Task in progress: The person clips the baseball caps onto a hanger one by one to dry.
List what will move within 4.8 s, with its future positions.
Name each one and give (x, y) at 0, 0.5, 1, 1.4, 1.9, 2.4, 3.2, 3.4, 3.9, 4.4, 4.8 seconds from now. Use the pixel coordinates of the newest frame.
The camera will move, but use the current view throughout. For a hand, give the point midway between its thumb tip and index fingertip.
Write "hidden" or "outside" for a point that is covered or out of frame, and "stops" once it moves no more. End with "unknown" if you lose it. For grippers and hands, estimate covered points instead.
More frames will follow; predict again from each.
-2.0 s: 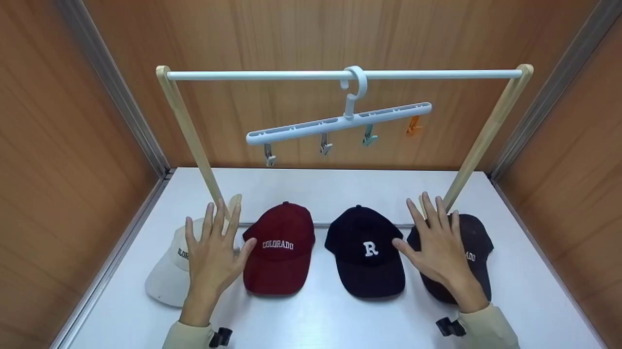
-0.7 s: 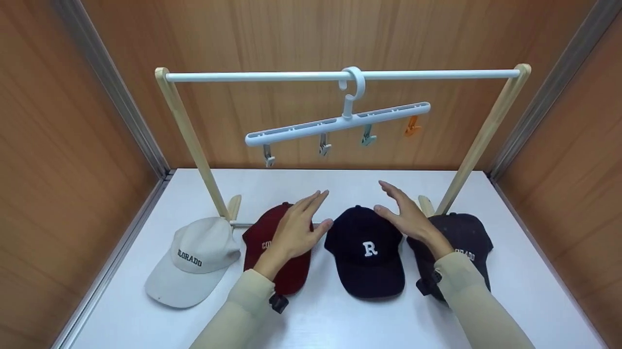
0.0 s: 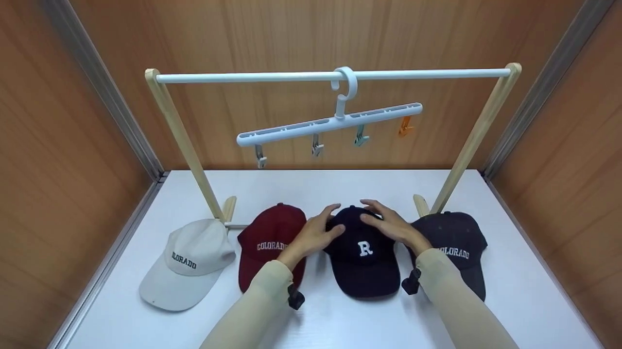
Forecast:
navy baseball cap with white R: (363, 252) (358, 256) (360, 255) (358, 251) (367, 241) (374, 227) (387, 208) (393, 202) (407, 203) (404, 199) (401, 201)
left hand: (338, 215) (337, 222) (343, 216) (345, 215) (356, 208) (368, 197) (383, 180) (388, 175) (391, 150) (402, 123) (406, 124)
right hand: (357, 208) (354, 216) (361, 215) (363, 214) (375, 207) (388, 197) (407, 180) (412, 175) (418, 171) (421, 167) (418, 172)

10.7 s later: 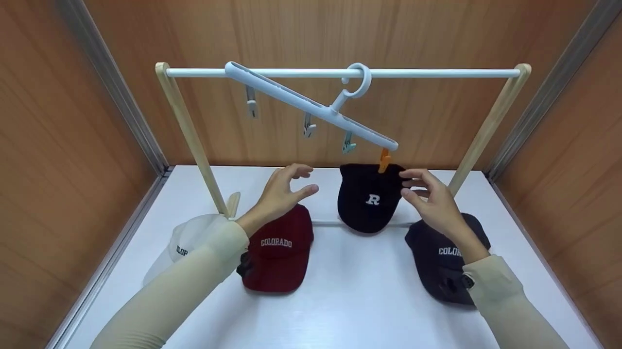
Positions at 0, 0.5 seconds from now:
left hand: (310, 178) (287, 179)
right hand: (397, 182) (381, 192)

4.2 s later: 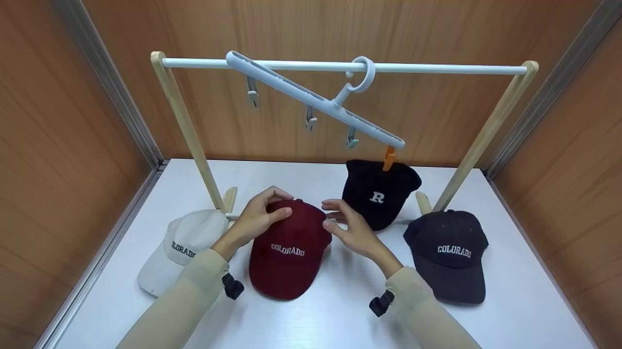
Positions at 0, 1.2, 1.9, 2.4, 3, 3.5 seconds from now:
red Colorado baseball cap: (289, 249) (303, 243) (315, 228) (320, 215) (318, 207) (316, 200)
left hand: (288, 204) (299, 204) (303, 197) (311, 183) (316, 169) (313, 160)
right hand: (319, 213) (321, 209) (328, 198) (335, 185) (348, 157) (343, 135)

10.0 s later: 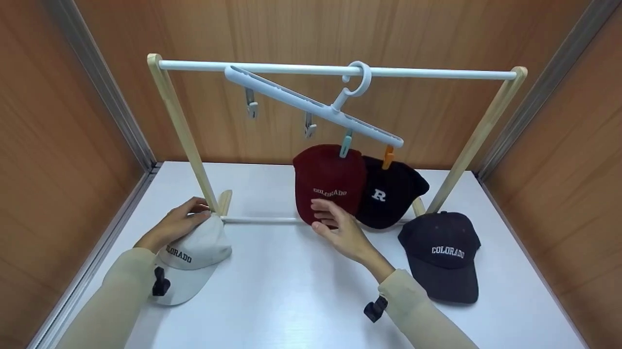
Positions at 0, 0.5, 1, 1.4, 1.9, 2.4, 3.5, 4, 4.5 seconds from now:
white Colorado baseball cap: (189, 257) (192, 260) (192, 261) (196, 262) (212, 262) (222, 259) (258, 253) (268, 255) (269, 252)
left hand: (207, 209) (206, 216) (203, 220) (202, 220) (208, 218) (217, 215) (252, 217) (260, 220) (260, 216)
right hand: (308, 214) (302, 224) (302, 227) (302, 227) (302, 227) (297, 227) (283, 220) stops

